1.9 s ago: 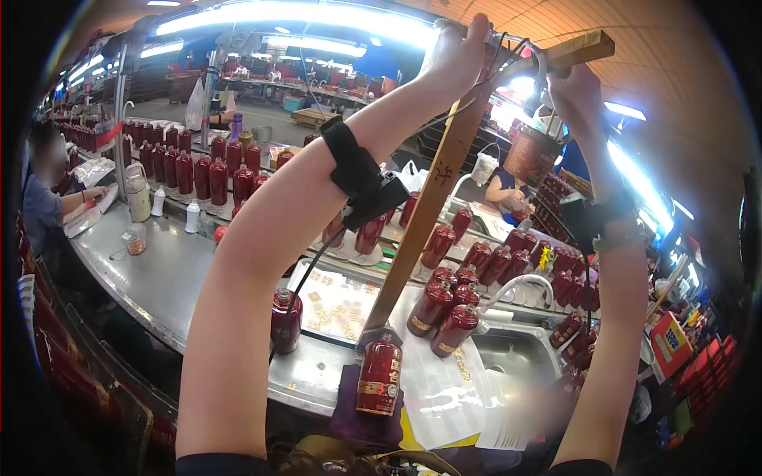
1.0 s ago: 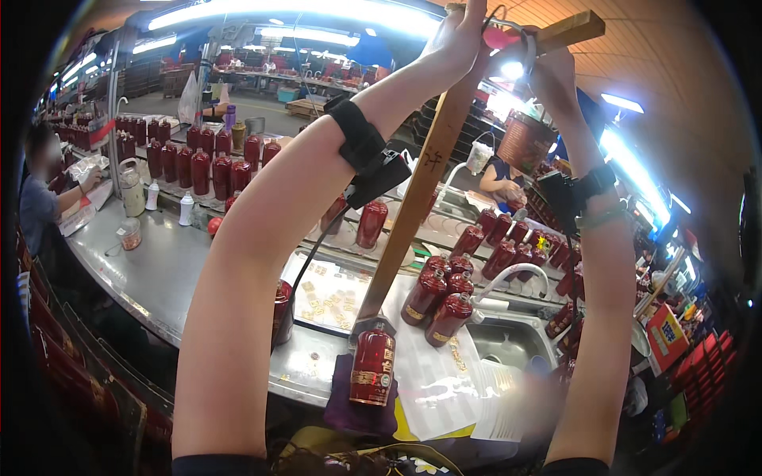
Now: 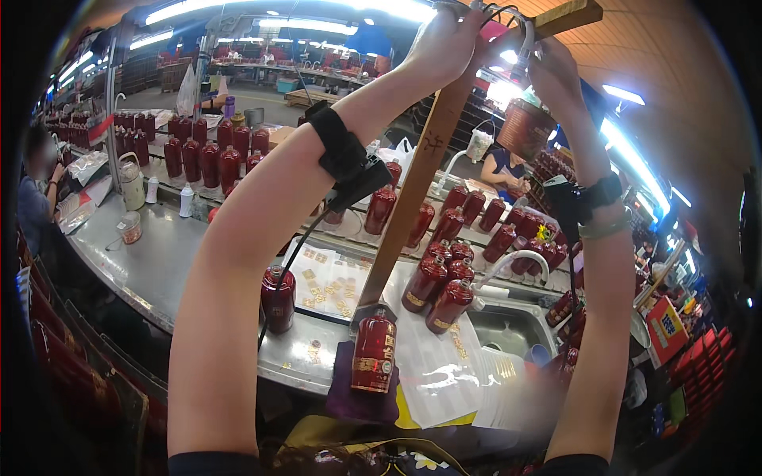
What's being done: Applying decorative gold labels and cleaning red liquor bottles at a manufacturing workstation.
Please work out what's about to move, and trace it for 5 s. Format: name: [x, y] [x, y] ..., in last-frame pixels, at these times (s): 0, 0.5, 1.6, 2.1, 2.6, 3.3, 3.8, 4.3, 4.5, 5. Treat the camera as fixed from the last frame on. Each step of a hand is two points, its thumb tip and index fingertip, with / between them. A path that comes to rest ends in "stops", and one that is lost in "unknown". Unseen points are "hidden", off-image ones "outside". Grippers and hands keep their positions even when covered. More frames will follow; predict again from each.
red liquor bottle: [374, 352] [374, 352] [374, 352] [374, 353] [374, 352] [454, 430] outside hidden hidden hidden
dark green scraper card: hidden hidden hidden [380, 393] [438, 369] [479, 431] [528, 449] [568, 459] [582, 461] [494, 396]
left hand: [476, 16]/[470, 27] [402, 35]/[397, 13] [366, 393]/[350, 353] [365, 395]/[350, 355] [369, 332]/[357, 335] [429, 448]/[453, 400] [431, 429]/[454, 398] [425, 402]/[436, 374] [338, 299]/[335, 268] [237, 187]/[228, 161]
right hand: [515, 47]/[514, 34] [552, 58]/[560, 50] [390, 385]/[388, 379] [396, 391]/[395, 386] [440, 365]/[439, 353] [470, 425]/[474, 422] outside outside [584, 442]/[592, 436] [492, 385]/[492, 374]

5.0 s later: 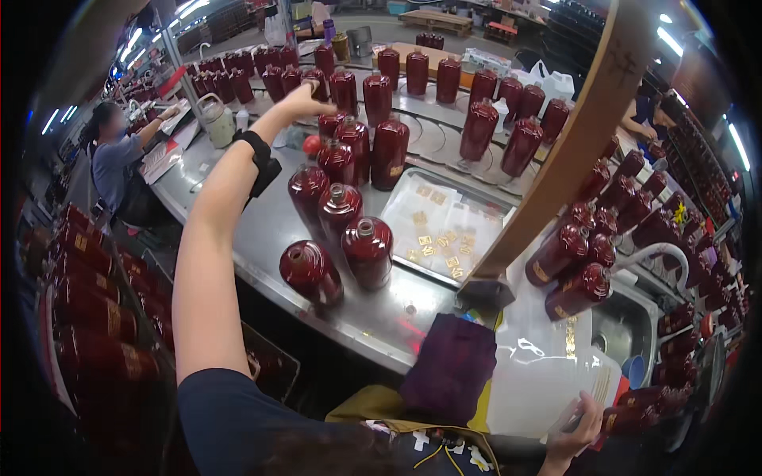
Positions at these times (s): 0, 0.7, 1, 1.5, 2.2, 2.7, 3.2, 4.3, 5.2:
red liquor bottle: [314, 87] [292, 97] [302, 44] [477, 371] [470, 338] [466, 334] [471, 337] [469, 334] [467, 349]
dark green scraper card: [573, 421] hidden hidden hidden [524, 380] hidden hidden hidden hidden
left hand: [330, 110]/[319, 82] [297, 86]/[280, 62] [251, 5]/outside [464, 312]/[489, 319] [445, 338]/[449, 308] [445, 377]/[447, 321] [446, 376]/[447, 323] [441, 371]/[441, 322] [439, 364]/[438, 321]
right hand: [578, 407]/[585, 396] [553, 388]/[559, 375] [522, 382]/[530, 373] [434, 423]/[514, 349] [500, 380]/[524, 354] [595, 355]/[610, 345] [597, 340]/[600, 337] [605, 331]/[608, 330] [607, 343]/[609, 335]

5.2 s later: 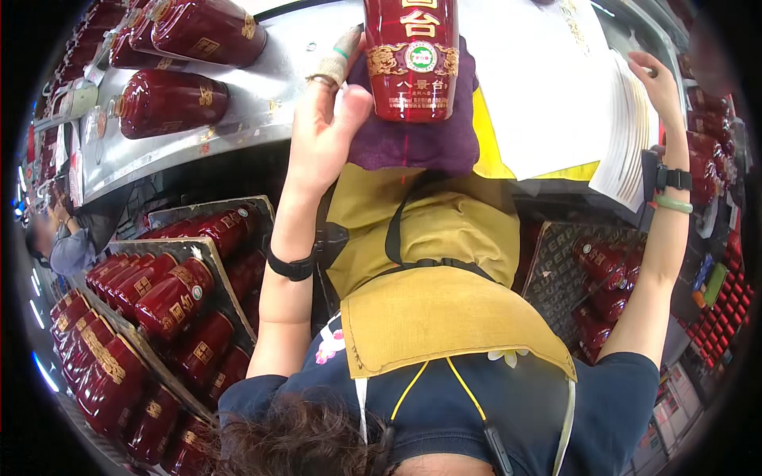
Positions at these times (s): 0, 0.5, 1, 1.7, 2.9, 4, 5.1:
red liquor bottle: [412, 50] [401, 40] [404, 38] [408, 37] stops
dark green scraper card: hidden hidden hidden [564, 120] [496, 132] [494, 130] [521, 128]
thin gold label strip: hidden hidden hidden [500, 90] [422, 118] [420, 117] [433, 116]
left hand: [377, 91]/[353, 36] [385, 96]/[353, 33] [405, 117]/[360, 43] [409, 113]/[357, 43] [398, 109]/[361, 58] [404, 125]/[389, 101] [387, 112]/[380, 93]
right hand: [631, 62]/[630, 54] [628, 62]/[629, 53] [614, 80]/[614, 58] [514, 102]/[515, 98] [443, 118]/[457, 122] [442, 116]/[457, 121] [469, 120]/[478, 120]

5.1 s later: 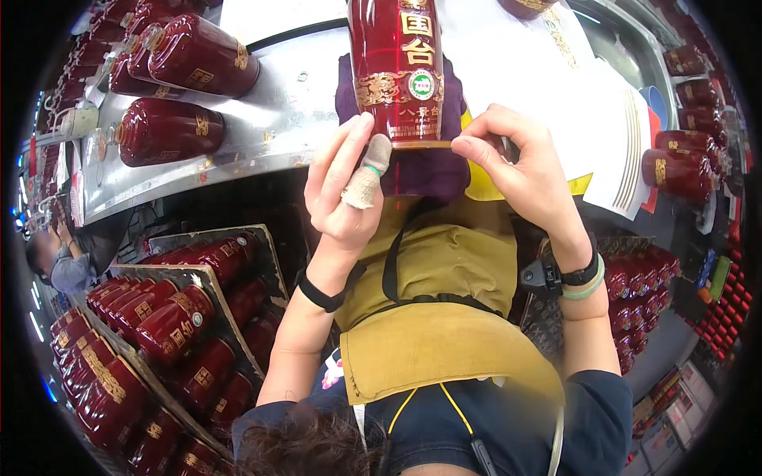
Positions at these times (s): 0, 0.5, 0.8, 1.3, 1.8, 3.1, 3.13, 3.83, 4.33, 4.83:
dark green scraper card: [508, 149] [510, 148] [507, 146] [506, 145] [503, 147] [495, 146] [496, 147] [492, 146] stops
left hand: [376, 142]/[367, 123] [390, 143]/[384, 129] [396, 142]/[393, 123] [376, 144]/[371, 125] [380, 141]/[372, 128] [385, 138]/[371, 122] [383, 139]/[369, 123] [380, 142]/[370, 127] [378, 140]/[367, 123] [391, 138]/[391, 124]

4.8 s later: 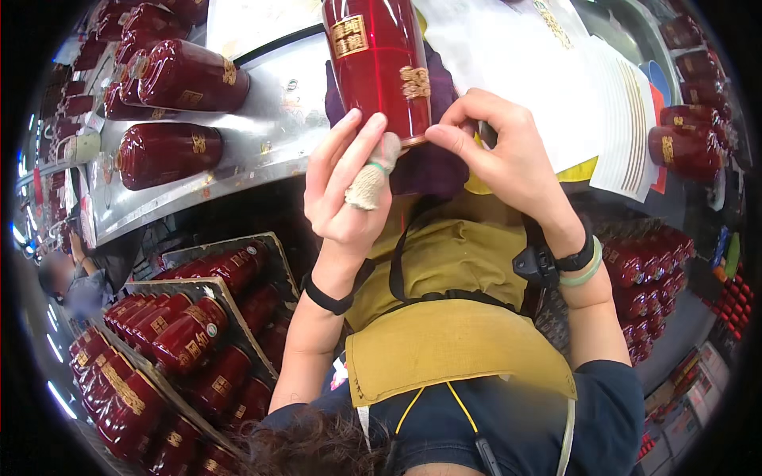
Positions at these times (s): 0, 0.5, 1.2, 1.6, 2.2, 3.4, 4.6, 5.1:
dark green scraper card: [482, 134] [468, 129] [467, 131] [432, 163] [433, 158] [448, 153] [436, 158] [461, 146]
thin gold label strip: [412, 142] [391, 144] [382, 146] [383, 145] [387, 148] hidden [382, 143] [390, 140]
left hand: [383, 140]/[379, 126] [363, 146]/[347, 121] [381, 157]/[354, 123] [390, 150]/[370, 111] [386, 139]/[366, 103] [395, 138]/[349, 92] [378, 137]/[343, 90] [367, 146]/[329, 90]
right hand: [436, 134]/[445, 127] [412, 136]/[428, 135] [457, 109]/[441, 106] [435, 135]/[434, 123] [432, 132]/[435, 123] [451, 129]/[453, 120] [445, 129]/[446, 121] [462, 120]/[464, 115]

